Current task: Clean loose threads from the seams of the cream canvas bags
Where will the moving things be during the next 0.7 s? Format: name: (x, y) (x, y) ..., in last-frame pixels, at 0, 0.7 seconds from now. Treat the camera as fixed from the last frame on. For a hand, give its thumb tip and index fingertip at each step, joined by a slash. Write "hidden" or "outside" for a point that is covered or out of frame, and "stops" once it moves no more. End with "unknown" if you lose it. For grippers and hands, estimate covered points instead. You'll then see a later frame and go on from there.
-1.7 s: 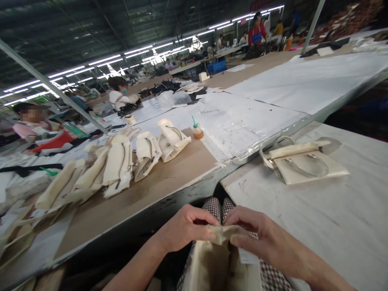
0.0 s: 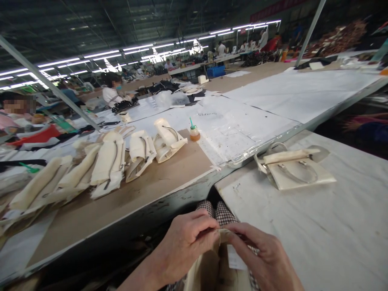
cream canvas bag: (217, 267) (219, 278)
left hand: (219, 234)/(221, 243) (225, 242)/(224, 243)
right hand: (228, 235)/(223, 234) (230, 243)/(225, 242)

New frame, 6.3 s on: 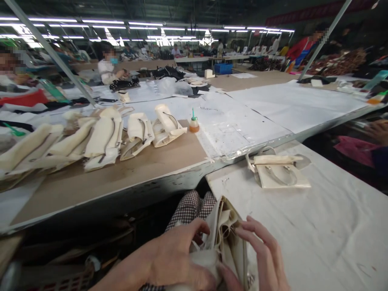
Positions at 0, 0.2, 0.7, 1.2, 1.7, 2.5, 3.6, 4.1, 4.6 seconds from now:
cream canvas bag: (223, 247) (220, 244) (213, 238) (219, 238) (215, 237) (216, 239) (216, 245) (217, 239) (216, 237)
left hand: outside/(215, 241) (204, 271)/(214, 238) (184, 267)/(202, 241) (206, 257)/(214, 239) (196, 245)/(208, 237) (191, 248)/(200, 244) (200, 240)/(203, 240) (193, 227)/(196, 242) (204, 220)/(206, 222)
right hand: (230, 253)/(235, 237) (229, 253)/(226, 240) unknown

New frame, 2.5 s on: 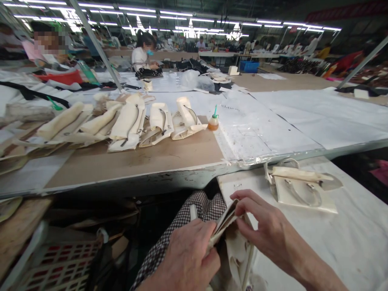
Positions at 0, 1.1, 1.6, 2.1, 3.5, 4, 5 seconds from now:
left hand: (204, 252)/(214, 250) (215, 247)/(218, 247) (208, 231)/(210, 248) (221, 226)/(223, 228) (228, 218)/(234, 223) (233, 216)/(236, 225) (229, 220)/(229, 231)
right hand: (245, 214)/(239, 220) (238, 214)/(241, 223) (239, 210)/(240, 218) (237, 213)/(235, 218) (250, 218)/(242, 222) (256, 225)/(247, 220) (248, 217)/(244, 223)

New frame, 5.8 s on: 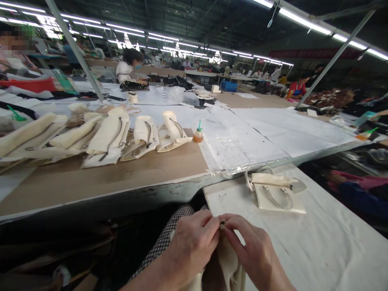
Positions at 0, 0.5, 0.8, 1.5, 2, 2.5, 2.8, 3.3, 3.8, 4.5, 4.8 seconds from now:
cream canvas bag: (221, 265) (218, 264) (218, 258) (220, 253) (222, 256) (214, 271) (212, 277) outside (226, 276) outside outside
left hand: (216, 226)/(219, 233) (218, 224)/(214, 238) (215, 220)/(214, 232) (216, 219)/(218, 228) (222, 226)/(229, 222) (219, 213)/(223, 216) (215, 207)/(221, 208) (203, 236)/(214, 239) (218, 229)/(220, 239) (224, 255)/(230, 246) (242, 259)/(232, 261)
right hand: (227, 229)/(223, 233) (231, 233)/(226, 234) (233, 230)/(226, 234) (229, 225)/(227, 231) (229, 223)/(233, 221) (234, 233)/(233, 214) outside/(247, 255) outside/(236, 274) unknown

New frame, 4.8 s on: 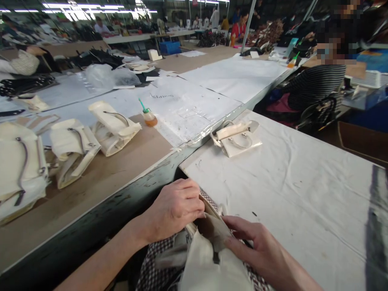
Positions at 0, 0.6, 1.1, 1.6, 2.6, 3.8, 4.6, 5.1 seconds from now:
cream canvas bag: (211, 251) (210, 239) (204, 235) (200, 232) (193, 235) (188, 214) (191, 220) (193, 221)
left hand: (206, 210)/(200, 216) (207, 202)/(203, 212) (207, 204)/(201, 212) (199, 200)/(200, 207) (186, 195)/(188, 203) (181, 190)/(179, 194) (183, 191)/(175, 184) (183, 191)/(173, 185)
right hand: (224, 239)/(213, 222) (227, 233)/(215, 222) (221, 216)/(217, 216) (219, 210)/(216, 216) (207, 204)/(205, 208) (196, 191)/(201, 198) (198, 191)/(199, 204) (205, 198)/(212, 210)

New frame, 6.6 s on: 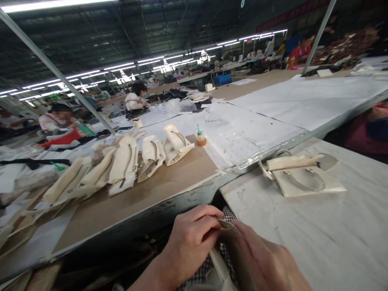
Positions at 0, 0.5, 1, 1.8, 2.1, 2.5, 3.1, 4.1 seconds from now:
cream canvas bag: (224, 265) (231, 257) (235, 260) (238, 258) (238, 256) (238, 255) (243, 255) (243, 259)
left hand: (219, 228)/(223, 235) (222, 223)/(227, 230) (230, 231)/(231, 241) (225, 222)/(231, 231) (227, 220)/(231, 227) (228, 220)/(229, 228) (232, 220)/(233, 228) (234, 224)/(239, 231)
right hand: (240, 239)/(228, 225) (242, 229)/(234, 220) (245, 226)/(236, 227) (243, 222)/(238, 230) (244, 219)/(240, 226) (244, 221)/(242, 226) (246, 220)/(241, 226) (250, 224)/(241, 228)

